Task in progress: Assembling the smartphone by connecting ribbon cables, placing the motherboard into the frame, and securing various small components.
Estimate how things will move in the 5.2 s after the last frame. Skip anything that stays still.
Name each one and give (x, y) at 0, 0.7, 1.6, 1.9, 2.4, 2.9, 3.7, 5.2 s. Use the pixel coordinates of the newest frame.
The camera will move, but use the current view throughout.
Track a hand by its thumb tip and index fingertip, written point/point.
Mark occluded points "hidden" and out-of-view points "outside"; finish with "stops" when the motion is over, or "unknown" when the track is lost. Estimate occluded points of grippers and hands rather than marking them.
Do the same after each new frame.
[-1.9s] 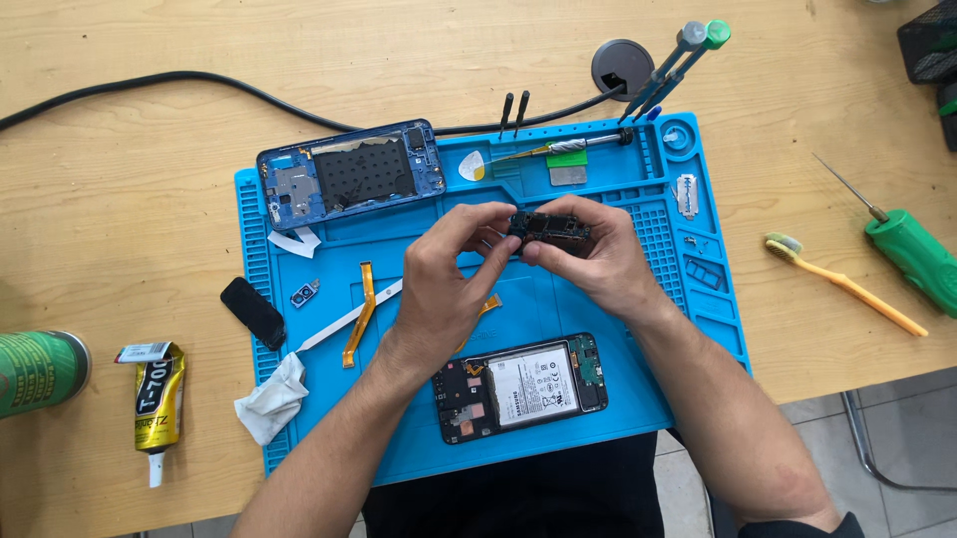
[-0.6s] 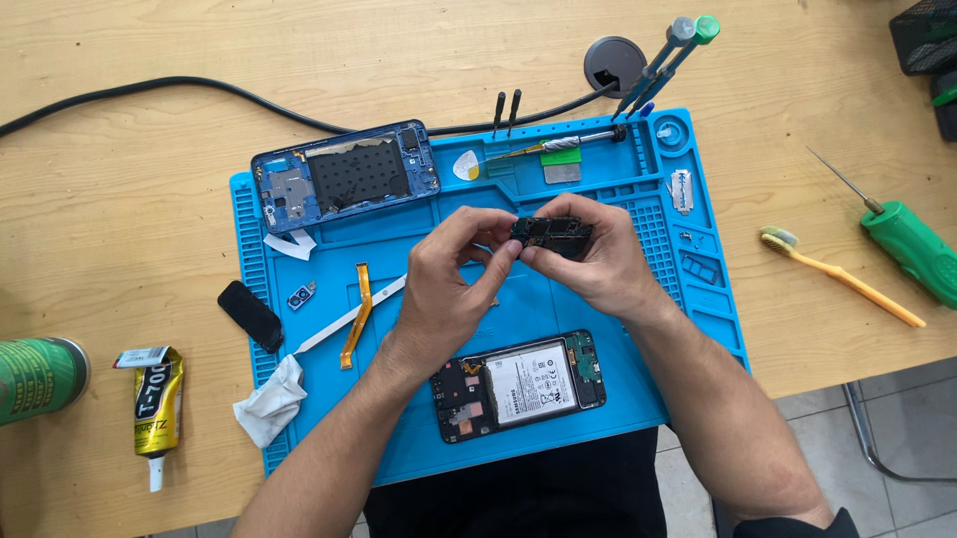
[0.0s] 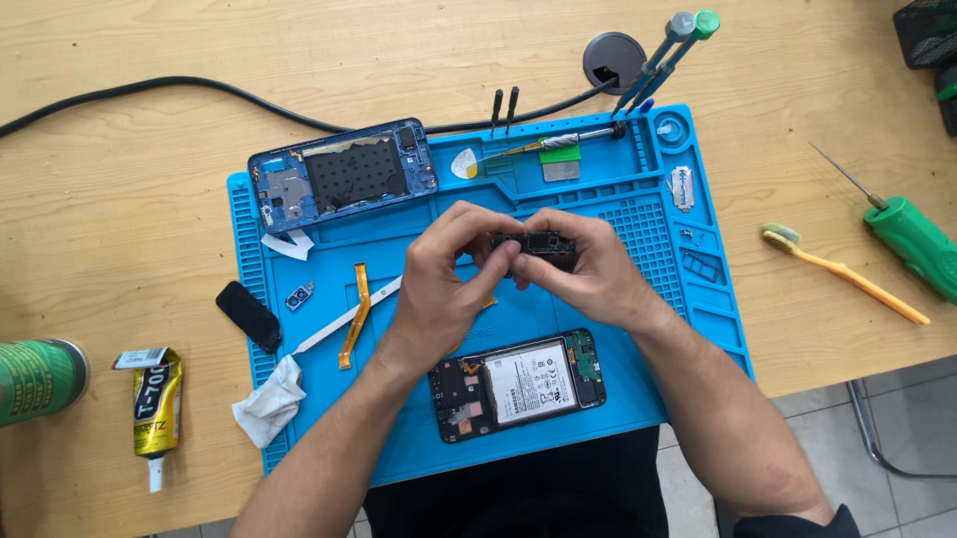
left hand: (514, 243)/(524, 222) (510, 238)/(523, 221) (511, 242)/(522, 225) (506, 235)/(517, 215) (495, 226)/(516, 216) (508, 237)/(520, 222) (485, 222)/(507, 202) (521, 310)/(534, 257)
right hand: (513, 259)/(509, 251) (519, 249)/(510, 249) (518, 247)/(509, 250) (523, 245)/(505, 251) (531, 236)/(510, 246) (518, 250)/(508, 250) (536, 244)/(516, 227) (555, 255)/(552, 230)

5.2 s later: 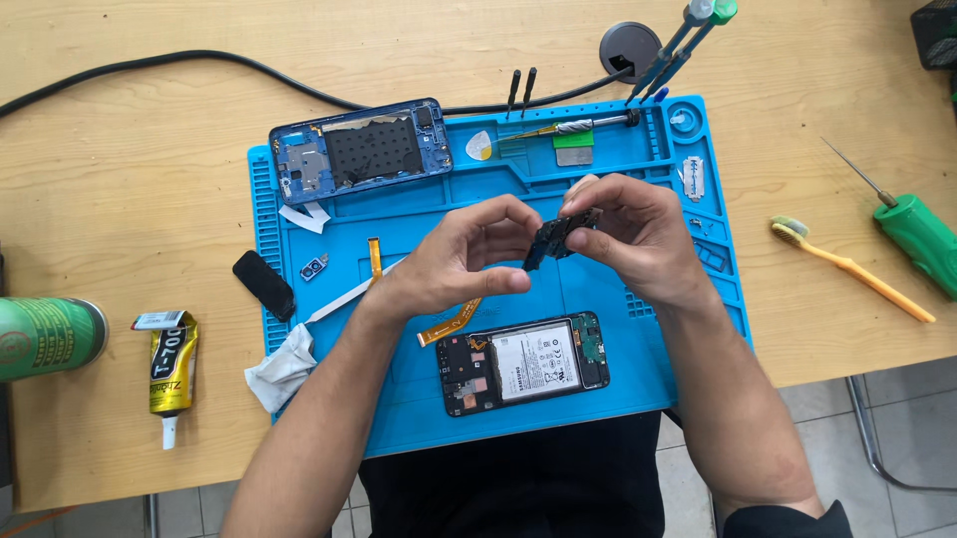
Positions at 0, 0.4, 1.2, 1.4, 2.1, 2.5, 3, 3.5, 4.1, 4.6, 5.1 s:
small dark phone motherboard: (555, 238) (550, 265) (465, 367) (442, 383) (458, 384) (458, 383) (468, 380) stops
left hand: (535, 283)/(548, 235) (533, 306)/(550, 245) (463, 404)/(477, 305) (436, 424)/(441, 332) (456, 436)/(448, 373) (456, 432)/(446, 371) (466, 423)/(461, 369) (472, 424)/(467, 369) (461, 404)/(472, 376) (434, 393)/(460, 371) (339, 225)/(350, 206)
right hand: (568, 234)/(566, 210) (561, 257)/(562, 244) (565, 222)/(552, 198) (554, 223)/(542, 206) (481, 344)/(464, 311) (476, 352)/(471, 340) (479, 346)/(475, 340) (478, 347)/(473, 339) (495, 344)/(482, 342) (518, 409)/(488, 403) (512, 409)/(477, 393)

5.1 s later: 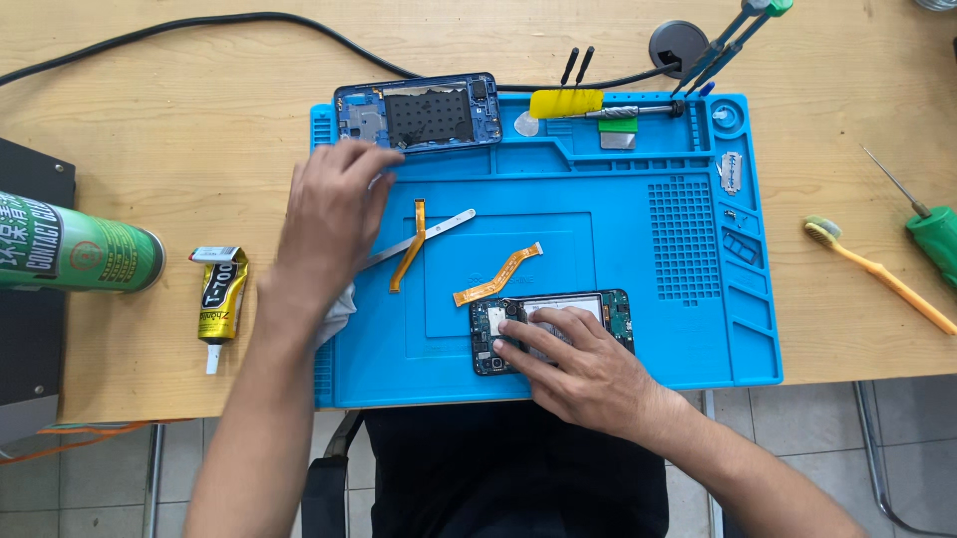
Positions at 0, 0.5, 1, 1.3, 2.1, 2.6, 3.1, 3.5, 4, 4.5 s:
left hand: (391, 175)/(402, 159) (442, 223)/(446, 214) (483, 343)/(481, 325) (485, 352)/(479, 324) (483, 362)/(480, 332) (483, 368)/(489, 334) (479, 354)/(478, 320) (489, 360)/(496, 326) (492, 358)/(499, 324) (500, 351)/(512, 318)
right hand: (533, 373)/(501, 353) (520, 378)/(501, 345) (522, 374)/(500, 343) (522, 370)/(500, 341) (523, 373)/(502, 344) (520, 376)/(500, 343) (542, 353)/(535, 317) (514, 320)/(516, 306) (541, 353)/(523, 317) (551, 330)/(534, 306)

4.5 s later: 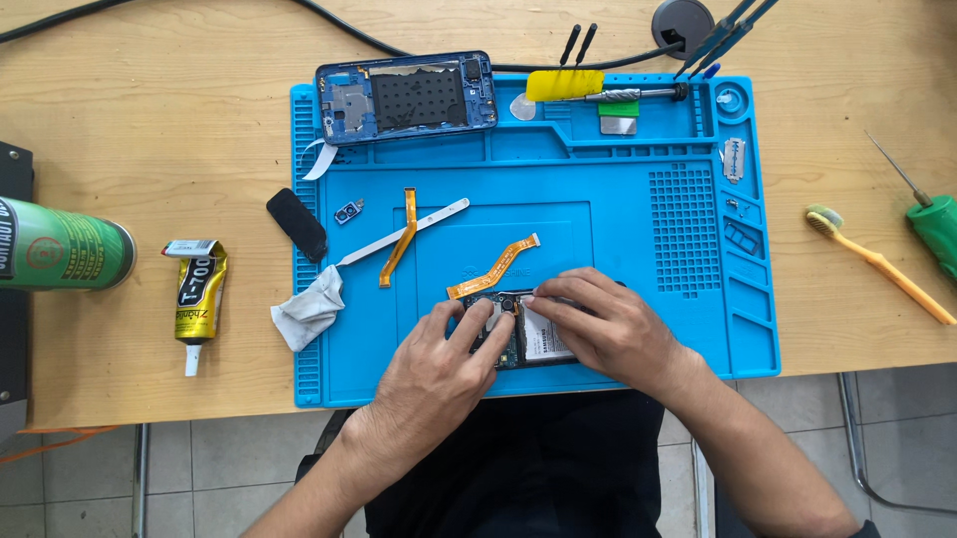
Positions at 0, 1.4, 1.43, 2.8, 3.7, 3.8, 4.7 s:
wide orange ribbon cable: hidden (522, 290) (530, 289) (562, 312) stops
left hand: (494, 346)/(507, 312) (473, 317)/(484, 309) (484, 325)/(492, 314) (522, 383)/(515, 332) (509, 376)/(515, 324) (510, 374)/(514, 324) (559, 373)/(566, 318)
right hand: (547, 324)/(529, 300) (653, 259)/(638, 237) (658, 264)/(647, 241) (543, 388)/(547, 331) (543, 389)/(546, 332) (544, 389)/(547, 332) (615, 341)/(625, 293)

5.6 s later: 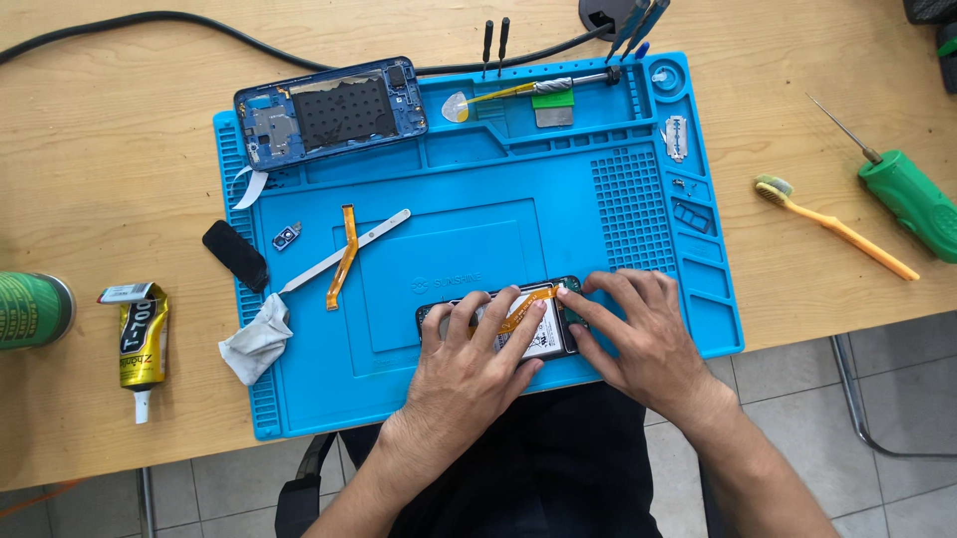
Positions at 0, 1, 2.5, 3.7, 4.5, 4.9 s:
narrow orange ribbon cable: (347, 257) (346, 241) (521, 341) (526, 333) stops
left hand: (539, 362)/(537, 303) (325, 250)/(327, 225) (491, 364)/(478, 343) (473, 393)/(465, 357) (468, 391)/(472, 359) (464, 396)/(475, 361)
right hand: (571, 331)/(562, 295) (579, 328)/(576, 278) (557, 329)/(566, 284) (510, 389)/(502, 353) stops

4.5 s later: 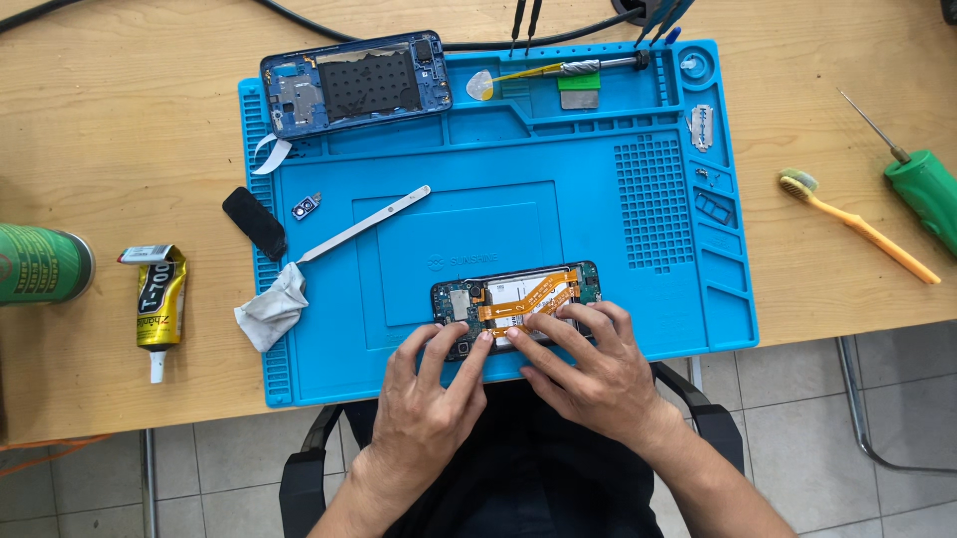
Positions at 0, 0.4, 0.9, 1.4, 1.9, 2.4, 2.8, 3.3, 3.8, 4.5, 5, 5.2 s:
small dark phone motherboard: (458, 312) (458, 312) (458, 312) (458, 312) (458, 312) (458, 312) (458, 312) (458, 312) (458, 312) (444, 324) (446, 320) (465, 279)
open black phone body with white battery: (516, 309) (516, 309) (516, 309) (516, 309) (516, 309) (516, 309) (516, 309) (516, 309) (516, 309) (517, 310) (523, 310) (542, 292)
wide orange ribbon cable: (529, 299) (529, 299) (529, 299) (529, 299) (529, 299) (529, 299) (529, 299) (529, 299) (529, 299) (525, 300) (528, 308) (553, 291)
narrow orange ribbon cable: (540, 314) (542, 312) (540, 312) (542, 309) (540, 311) (544, 305) (542, 303) (541, 304) (535, 317) (525, 322) (527, 328) (547, 307)
left hand: (478, 369)/(485, 335) (474, 373)/(488, 337) (479, 370)/(486, 333) (475, 374)/(485, 334) (475, 373)/(485, 332) (521, 342)/(554, 308) (524, 339)/(549, 304) (525, 342)/(548, 306) (461, 334)/(456, 288) (470, 354)/(435, 273) (477, 345)/(456, 273) (481, 307)/(483, 233)
right hand: (520, 365)/(514, 331) (521, 364)/(515, 331) (519, 362)/(514, 331) (519, 364)/(514, 331) (520, 365)/(514, 330) (577, 344)/(579, 314) (577, 336)/(578, 288) (584, 332)/(578, 289) (588, 331)/(591, 278) (532, 333)/(522, 260) (528, 315)/(509, 276) (519, 260)/(500, 254)

